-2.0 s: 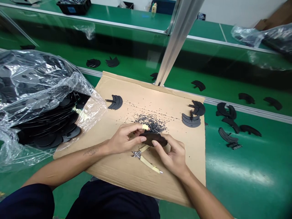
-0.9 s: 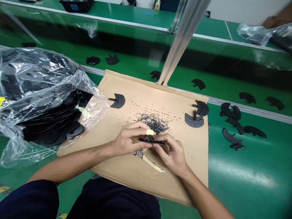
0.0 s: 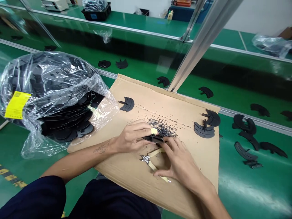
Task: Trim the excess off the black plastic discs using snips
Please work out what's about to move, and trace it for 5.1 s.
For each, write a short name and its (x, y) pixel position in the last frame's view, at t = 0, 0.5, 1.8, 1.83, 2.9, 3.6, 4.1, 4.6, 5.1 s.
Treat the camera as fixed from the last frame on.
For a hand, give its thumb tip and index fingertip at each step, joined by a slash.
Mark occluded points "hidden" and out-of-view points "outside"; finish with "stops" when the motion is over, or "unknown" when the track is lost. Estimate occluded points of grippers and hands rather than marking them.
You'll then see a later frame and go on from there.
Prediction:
yellow-handled snips: (150, 161) (150, 161) (150, 161) (150, 161) (150, 161) (150, 161) (150, 161) (160, 148) (175, 146)
black plastic disc with ridged flap: (154, 139) (157, 154) (154, 154) (154, 154) (156, 149) (151, 159) (150, 137) (146, 125) (152, 136)
left hand: (154, 140)/(157, 134) (159, 156)/(163, 151) (160, 159)/(161, 152) (160, 159)/(161, 152) (159, 160)/(165, 145) (156, 153)/(155, 153) (156, 141)/(158, 136) (149, 126)/(149, 119) (155, 140)/(156, 133)
right hand: (151, 170)/(156, 142) (159, 153)/(155, 152) (158, 154)/(156, 154) (157, 154)/(156, 155) (160, 152)/(158, 150) (158, 156)/(155, 155) (154, 168)/(159, 147) (164, 153)/(163, 139) (170, 148)/(167, 137)

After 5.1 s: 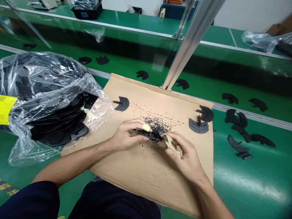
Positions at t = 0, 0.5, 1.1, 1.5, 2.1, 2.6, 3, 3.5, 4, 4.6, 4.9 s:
yellow-handled snips: (169, 142) (163, 143) (165, 144) (165, 139) (166, 141) (172, 152) (179, 144) (167, 143) (166, 144) (167, 142) (166, 141)
black plastic disc with ridged flap: (147, 134) (147, 138) (148, 140) (147, 139) (148, 135) (152, 141) (152, 138) (151, 142) (151, 144) (153, 145) (153, 141)
left hand: (151, 138)/(152, 131) (150, 141)/(154, 136) (151, 144)/(153, 139) (151, 141)/(154, 134) (149, 136)/(152, 131) (149, 141)/(150, 136) (146, 135)/(154, 133) (147, 137)/(153, 135) (146, 137)/(155, 137) (146, 140)/(156, 138) (147, 140)/(157, 135)
right hand: (165, 145)/(163, 135) (161, 147)/(162, 133) (163, 147)/(164, 137) (163, 141)/(166, 133) (163, 143)/(166, 132) (163, 148)/(164, 141) (172, 143)/(171, 135) (167, 142)/(164, 134) (168, 141)/(164, 133) (169, 138)/(167, 134) (168, 138)/(167, 131)

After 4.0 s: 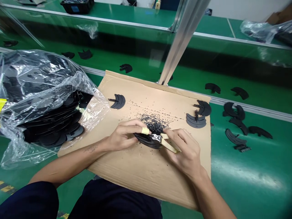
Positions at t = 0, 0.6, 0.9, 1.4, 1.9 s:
yellow-handled snips: (162, 139) (162, 137) (161, 136) (155, 141) (147, 157)
black plastic disc with ridged flap: (148, 140) (149, 141) (150, 137) (139, 115) (143, 80)
left hand: (142, 134)/(151, 132) (143, 136)/(153, 134) (144, 136)/(154, 131) (136, 110)/(140, 109) (138, 79)/(140, 79)
right hand: (165, 137)/(161, 128) (166, 134)/(164, 129) (166, 134)/(164, 127) (156, 142)/(157, 135) (149, 160)/(149, 152)

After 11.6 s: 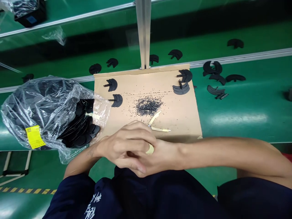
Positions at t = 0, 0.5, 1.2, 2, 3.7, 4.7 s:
left hand: (152, 169)/(146, 153) (148, 160)/(142, 151) (148, 162)/(143, 152) (146, 157)/(144, 151) (151, 161)/(143, 157) (154, 150)/(151, 144)
right hand: (128, 158)/(124, 155) (137, 153)/(139, 155) (139, 152)/(140, 156) (139, 153)/(140, 155) (131, 157)/(131, 159) (135, 148)/(139, 150)

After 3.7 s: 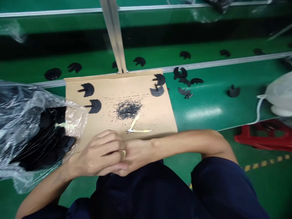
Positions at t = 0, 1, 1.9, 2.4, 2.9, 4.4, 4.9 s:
black crescent plastic piece: hidden hidden (131, 102) (132, 109) (136, 111) (133, 100) (133, 99)
left hand: (129, 161)/(122, 159) (132, 150)/(131, 144) (117, 116)/(119, 116) (61, 127)/(65, 124) (72, 122)/(77, 120) (116, 102)/(116, 101) (122, 104)/(122, 96)
right hand: (112, 162)/(113, 164) (117, 152)/(121, 153) (126, 104)/(128, 101) (132, 110)/(130, 105) (136, 112)/(133, 110) (130, 101)/(130, 100) (130, 101)/(130, 103)

